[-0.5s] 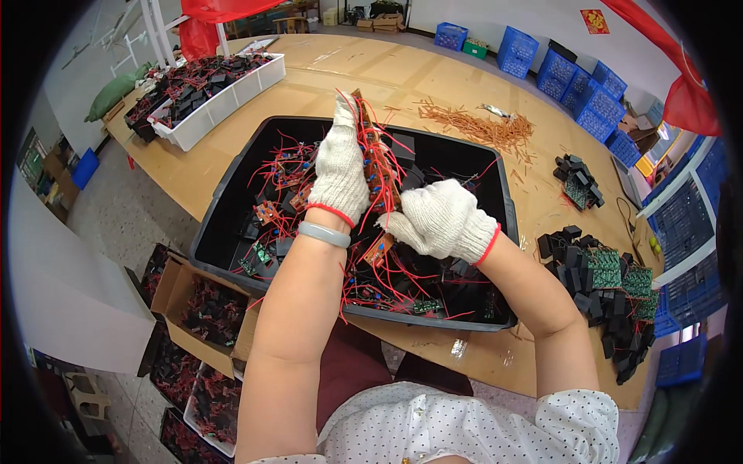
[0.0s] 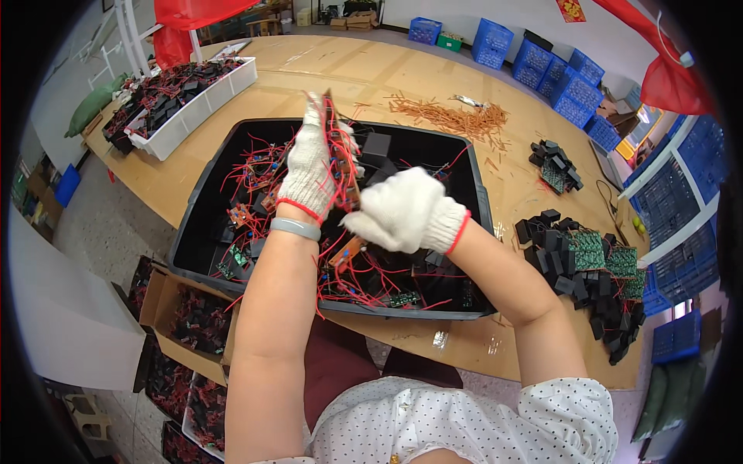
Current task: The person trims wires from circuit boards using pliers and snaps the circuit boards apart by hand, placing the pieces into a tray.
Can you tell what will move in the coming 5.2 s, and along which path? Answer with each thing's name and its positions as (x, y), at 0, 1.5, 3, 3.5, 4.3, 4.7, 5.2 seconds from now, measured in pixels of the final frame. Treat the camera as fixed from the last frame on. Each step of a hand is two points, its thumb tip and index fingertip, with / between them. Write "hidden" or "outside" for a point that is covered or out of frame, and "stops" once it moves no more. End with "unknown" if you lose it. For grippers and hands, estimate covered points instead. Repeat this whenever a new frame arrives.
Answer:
partial brown circuit board panel with red wires: (341, 157) (364, 147) (375, 171) (362, 176) (361, 163) (375, 168) (383, 173)
left hand: (312, 92)/(342, 128) (329, 98)/(358, 124) (366, 101)/(356, 119) (366, 121)/(357, 146) (367, 114)/(365, 142) (380, 125)/(364, 157) (384, 124)/(383, 150)
right hand: (350, 229)/(392, 215) (357, 189)/(383, 181) (366, 182)/(382, 172) (349, 208)/(377, 194) (347, 194)/(374, 178) (360, 180)/(377, 179) (373, 181)/(400, 176)

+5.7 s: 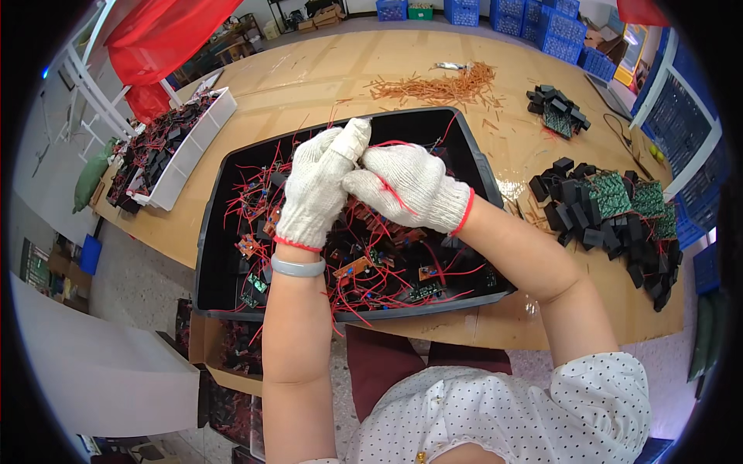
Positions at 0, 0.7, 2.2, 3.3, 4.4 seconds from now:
partial brown circuit board panel with red wires: (362, 174) (392, 182) hidden hidden hidden
full green and brown circuit board panel with black blocks: (602, 200) (602, 200) (608, 195) (594, 192) (534, 169)
left hand: (359, 124)/(362, 153) (346, 118)/(324, 120) (623, 214)/(606, 189) (572, 145)/(555, 127) (518, 125)/(507, 151)
right hand: (347, 188)/(364, 178) (386, 150)/(409, 144) (631, 228)/(630, 224) (612, 186)/(617, 189) (561, 209)/(575, 203)

